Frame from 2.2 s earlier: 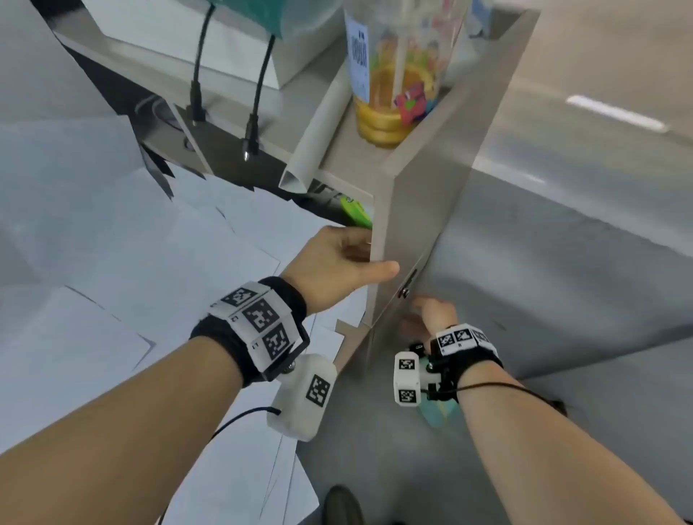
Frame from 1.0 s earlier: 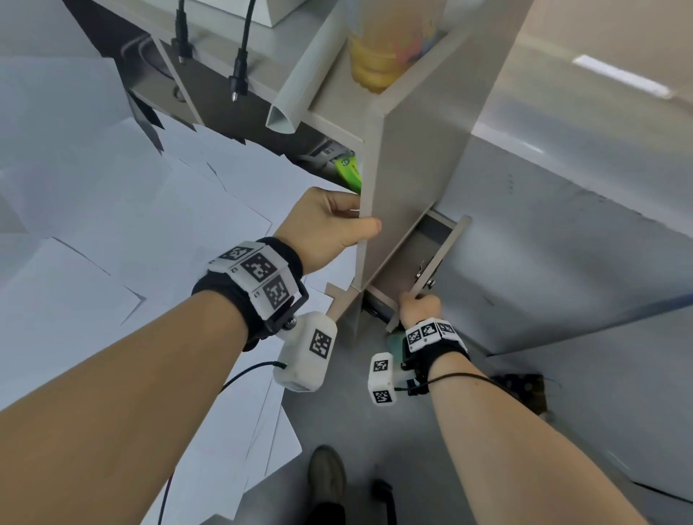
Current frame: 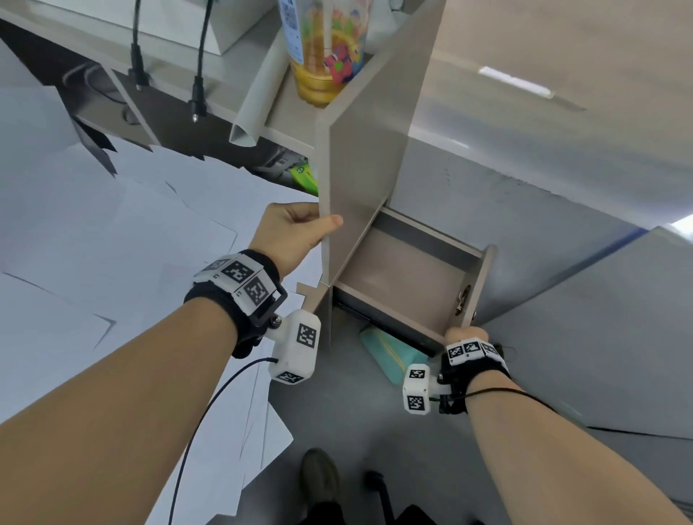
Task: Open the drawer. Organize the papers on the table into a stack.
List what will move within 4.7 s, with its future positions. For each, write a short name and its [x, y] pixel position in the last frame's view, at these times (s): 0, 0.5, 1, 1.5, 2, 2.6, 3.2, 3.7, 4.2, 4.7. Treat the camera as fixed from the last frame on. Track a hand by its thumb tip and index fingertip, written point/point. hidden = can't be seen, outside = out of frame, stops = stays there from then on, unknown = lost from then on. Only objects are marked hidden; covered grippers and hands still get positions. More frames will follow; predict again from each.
wooden drawer: [409, 279] [352, 310] stops
stack of white paper sheets: [173, 222] [173, 222] [157, 272] [24, 267] outside [121, 389] [116, 376] [111, 376] [122, 355] [140, 347]
left hand: [343, 218]/[346, 216] [107, 309]/[115, 308] [35, 365]/[45, 363] outside outside [9, 460]/[22, 446] [38, 434]/[42, 443] [59, 434]/[52, 435] [59, 418]/[54, 416] [63, 426]/[55, 427]
right hand: [440, 328]/[449, 332] [229, 226]/[225, 204] [226, 211]/[220, 210] [74, 166]/[81, 167] outside [178, 336]/[181, 329] [187, 330]/[215, 280] [121, 393]/[133, 346] [243, 287]/[276, 255] [240, 283]/[249, 275]

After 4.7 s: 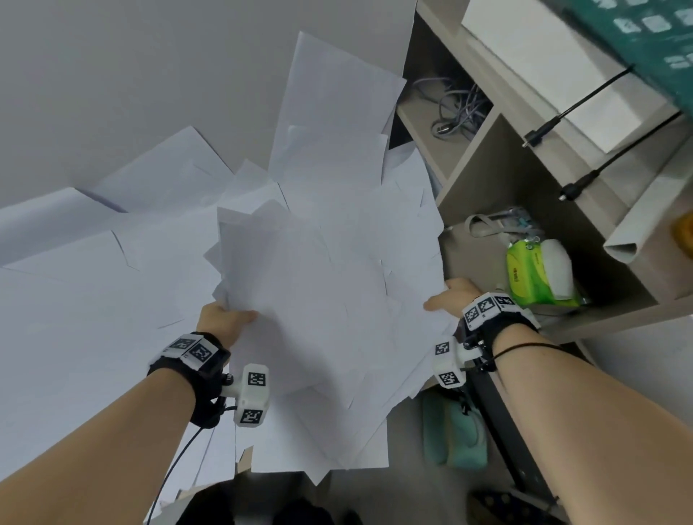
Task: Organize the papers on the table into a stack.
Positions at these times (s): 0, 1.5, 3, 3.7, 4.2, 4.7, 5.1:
stack of white paper sheets: [325, 298] [232, 275] [181, 334] [137, 330] [105, 310] [112, 322] [121, 318]
left hand: [256, 317]/[249, 313] [104, 302]/[170, 322] [113, 350]/[107, 330] [97, 341]/[105, 339] [53, 350]/[49, 338] [51, 350]/[46, 332] [52, 348]/[47, 331]
right hand: [427, 308]/[433, 304] [313, 295]/[320, 286] [244, 303]/[250, 292] [199, 348]/[185, 342] [226, 277]/[241, 286] [213, 269]/[225, 287] [233, 258]/[239, 266]

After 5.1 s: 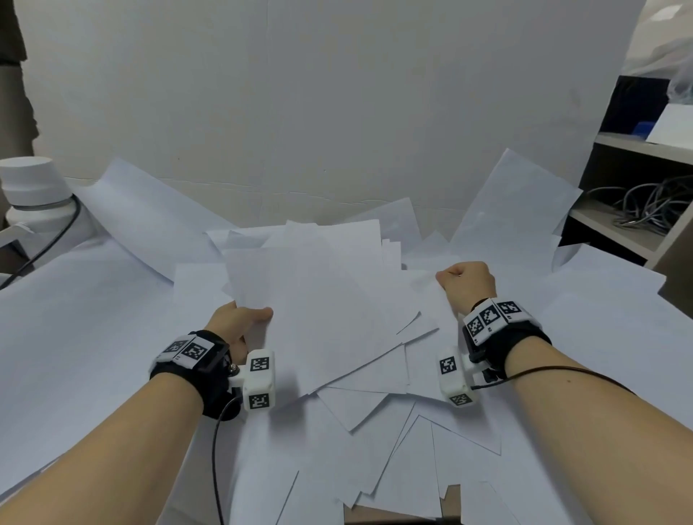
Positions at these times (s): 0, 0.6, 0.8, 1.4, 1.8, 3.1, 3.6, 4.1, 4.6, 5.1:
stack of white paper sheets: [330, 308] [345, 327] [345, 329] [330, 311] [326, 321] [318, 332] [324, 311] [321, 170] [312, 238] [335, 202]
left hand: [270, 317]/[267, 307] [277, 327]/[267, 335] [293, 329]/[286, 336] [278, 330]/[284, 314] [264, 316]/[273, 307] [279, 297]/[278, 298] [279, 303]/[282, 290] [280, 180]/[268, 153] [279, 218]/[259, 186] [284, 199]/[282, 175]
right hand: [442, 275]/[442, 287] [485, 317]/[486, 314] [445, 352]/[441, 354] [414, 304]/[425, 311] [412, 277]/[411, 278] [379, 311]/[383, 317] [371, 293]/[400, 287] [369, 186]/[386, 196] [347, 208]/[377, 185] [394, 193]/[396, 190]

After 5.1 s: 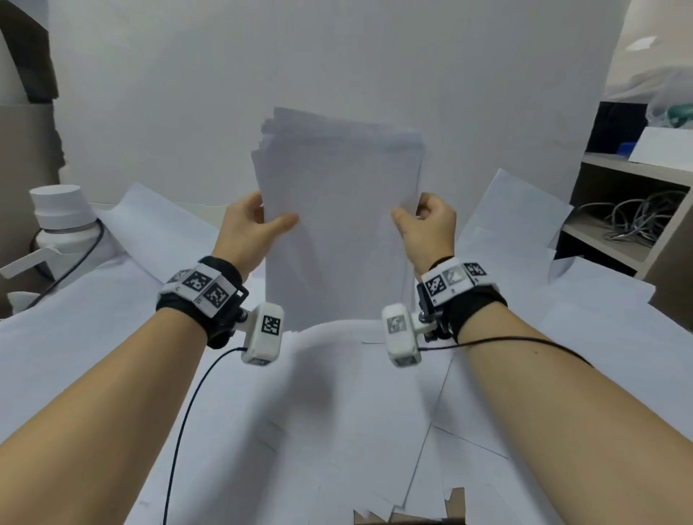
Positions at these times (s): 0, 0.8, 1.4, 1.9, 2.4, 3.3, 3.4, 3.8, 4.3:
stack of white paper sheets: [341, 222] [448, 327] [444, 335] [442, 341] [442, 343] [458, 358] [460, 361] [470, 338] [437, 355]
small bunch of white paper sheets: [601, 325] [601, 325] [645, 426] [636, 469] [615, 460] outside outside hidden hidden
left hand: [295, 220]/[293, 199] [409, 339]/[413, 322] unknown

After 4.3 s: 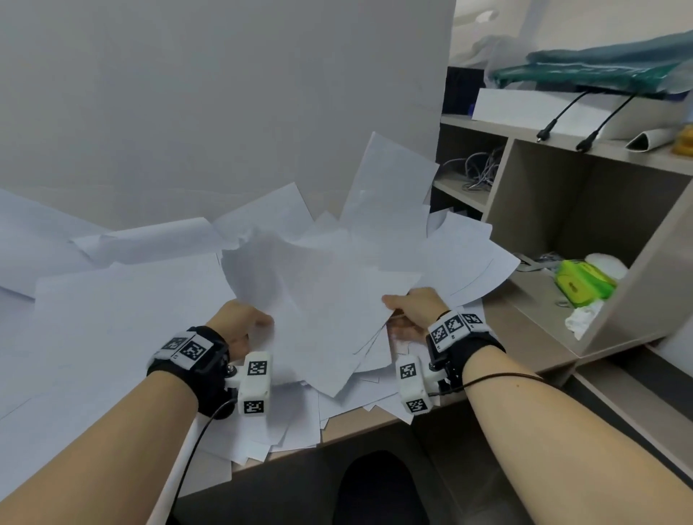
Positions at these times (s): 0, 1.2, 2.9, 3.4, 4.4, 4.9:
stack of white paper sheets: [319, 308] [313, 265] [285, 283] [265, 287] [258, 322] [259, 323]
left hand: [268, 326]/[274, 315] [277, 283]/[278, 267] unknown
right hand: [383, 306]/[386, 309] [433, 278]/[442, 276] [347, 276]/[346, 283] [324, 281]/[328, 287] [349, 293]/[359, 293] [327, 286]/[337, 286]

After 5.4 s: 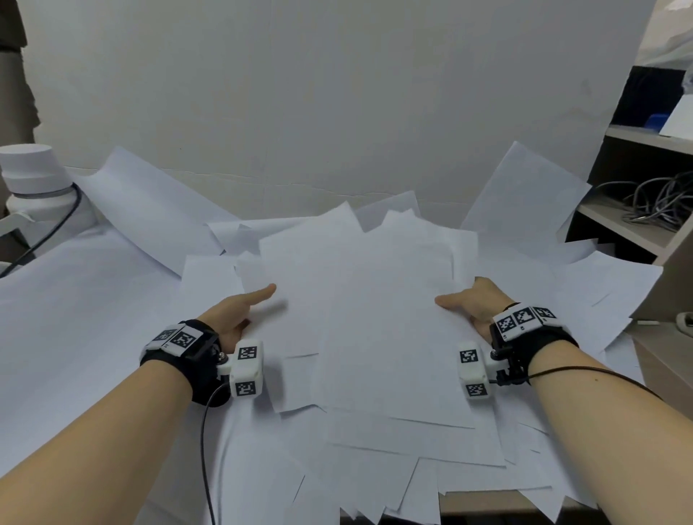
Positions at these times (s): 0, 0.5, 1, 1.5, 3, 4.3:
stack of white paper sheets: [368, 325] [366, 344] [368, 345] [353, 336] [332, 318] [311, 345]
left hand: [276, 286]/[280, 302] [281, 306]/[286, 307] [268, 309]/[271, 296] [274, 303]/[274, 298] [266, 311]/[264, 293] [253, 288]/[252, 301]
right hand: [436, 309]/[441, 297] [426, 308]/[428, 305] [453, 291]/[463, 302] [411, 328]/[409, 320] [450, 318]/[462, 322] [390, 311]/[393, 308]

